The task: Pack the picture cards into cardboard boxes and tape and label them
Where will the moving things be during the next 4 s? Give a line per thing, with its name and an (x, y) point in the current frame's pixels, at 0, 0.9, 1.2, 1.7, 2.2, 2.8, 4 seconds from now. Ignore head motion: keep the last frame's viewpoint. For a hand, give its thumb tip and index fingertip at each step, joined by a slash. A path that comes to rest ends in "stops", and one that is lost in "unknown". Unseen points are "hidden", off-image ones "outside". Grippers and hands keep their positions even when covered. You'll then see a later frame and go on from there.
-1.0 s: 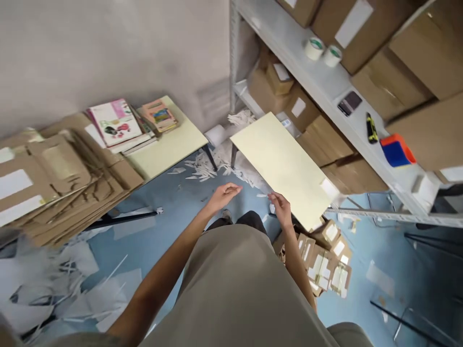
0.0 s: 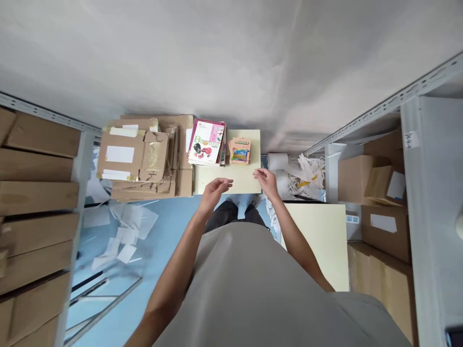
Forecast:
orange picture card pack: (240, 150) (243, 155) (255, 176) (280, 219) (310, 245) (350, 296) (363, 308)
left hand: (231, 179)/(230, 184) (217, 156)/(219, 161) (247, 178)/(246, 183) (276, 217)/(273, 215) (307, 245)/(296, 235) (337, 307)/(333, 292) (348, 315)/(345, 301)
right hand: (254, 170)/(254, 172) (248, 161)/(249, 165) (259, 185)/(259, 191) (284, 247)/(283, 247) (319, 266)/(311, 259) (343, 292)/(332, 284) (352, 309)/(344, 291)

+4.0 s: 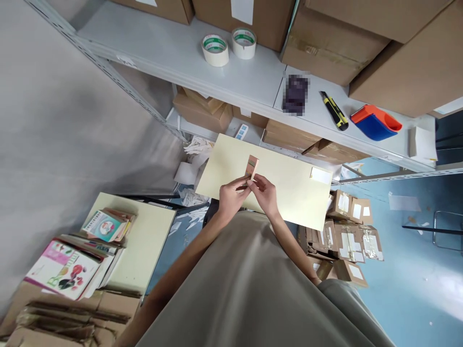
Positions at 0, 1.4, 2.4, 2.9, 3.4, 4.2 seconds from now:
orange picture card pack: (251, 170) (252, 177) (251, 175) (246, 173) (259, 176) (216, 185)
left hand: (255, 185)/(255, 179) (242, 176)/(238, 176) (241, 174)/(238, 182) (239, 175)/(237, 172) (258, 190)/(263, 191) (226, 181)/(230, 182)
right hand: (248, 180)/(248, 176) (264, 178)/(260, 180) (261, 175)/(264, 182) (254, 181)/(255, 179) (243, 180)/(244, 181) (219, 201)/(215, 202)

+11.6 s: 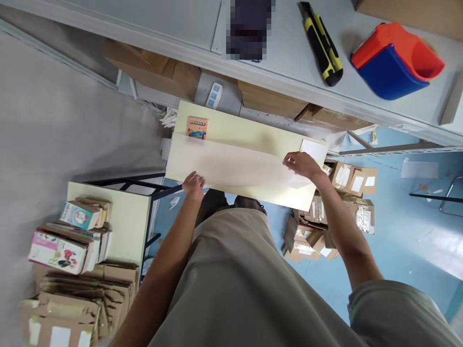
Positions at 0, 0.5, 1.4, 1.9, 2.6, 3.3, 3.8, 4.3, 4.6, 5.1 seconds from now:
orange picture card pack: (197, 129) (197, 129) (197, 129) (197, 130) (229, 146) (270, 175) (268, 175) (268, 175) (271, 171) (271, 171)
white foam wrapping sheet: (235, 167) (231, 168) (224, 165) (224, 165) (231, 167) (231, 167) (232, 168) (225, 167) (221, 165) (221, 165)
left hand: (203, 174)/(196, 171) (199, 177)/(193, 172) (187, 152)/(191, 149) (197, 134)/(191, 130) (221, 140)/(219, 144) (264, 175)/(261, 175) (262, 174)/(260, 173) (262, 173)/(261, 173) (260, 172)/(260, 173) (263, 174)/(261, 176)
right hand: (285, 162)/(283, 165) (281, 163)/(281, 163) (199, 149)/(199, 157) (202, 147)/(201, 159) (216, 155)/(216, 160) (277, 180)/(274, 184) (292, 190)/(292, 191) (270, 188)/(268, 190) (263, 184)/(260, 186) (261, 186)/(260, 189)

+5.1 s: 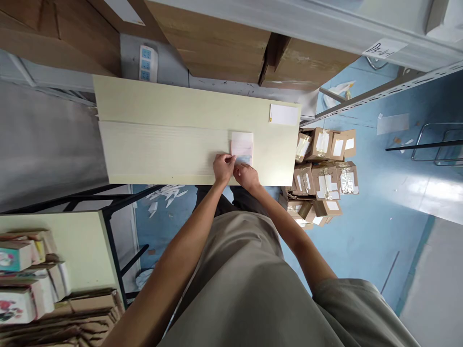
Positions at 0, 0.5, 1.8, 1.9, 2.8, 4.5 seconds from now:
orange picture card pack: (242, 150) (241, 155) (224, 154) (222, 154) (220, 151) (223, 155)
white foam wrapping sheet: (177, 154) (177, 152) (159, 148) (158, 149) (164, 154) (158, 157)
yellow and black utility knife: outside outside outside outside outside (242, 133)
left hand: (234, 156)/(233, 158) (233, 155)/(232, 158) (221, 166)/(227, 172) (223, 169)/(228, 177) (235, 157)/(237, 163) (211, 158)/(213, 157)
right hand: (235, 170)/(234, 173) (248, 146)/(249, 148) (225, 142)/(223, 136) unknown

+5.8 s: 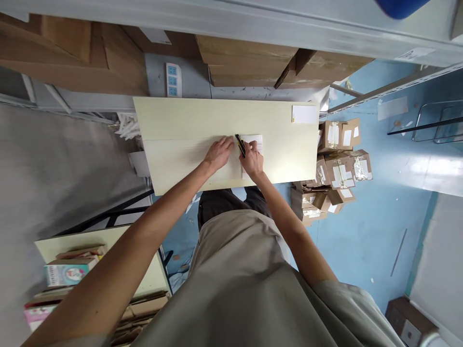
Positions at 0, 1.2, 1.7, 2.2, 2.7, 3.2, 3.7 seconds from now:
yellow and black utility knife: (241, 147) (247, 182) (256, 174) (295, 72) outside outside outside
left hand: (227, 152)/(237, 144) (229, 152)/(237, 145) (233, 163)/(233, 146) (275, 115)/(279, 94) (306, 37)/outside (240, 139)/(239, 129) (246, 167)/(244, 159)
right hand: (245, 153)/(242, 142) (252, 190)/(246, 186) (264, 182)/(257, 174) (308, 90)/(306, 66) outside (276, 99)/(268, 91) (260, 159)/(260, 159)

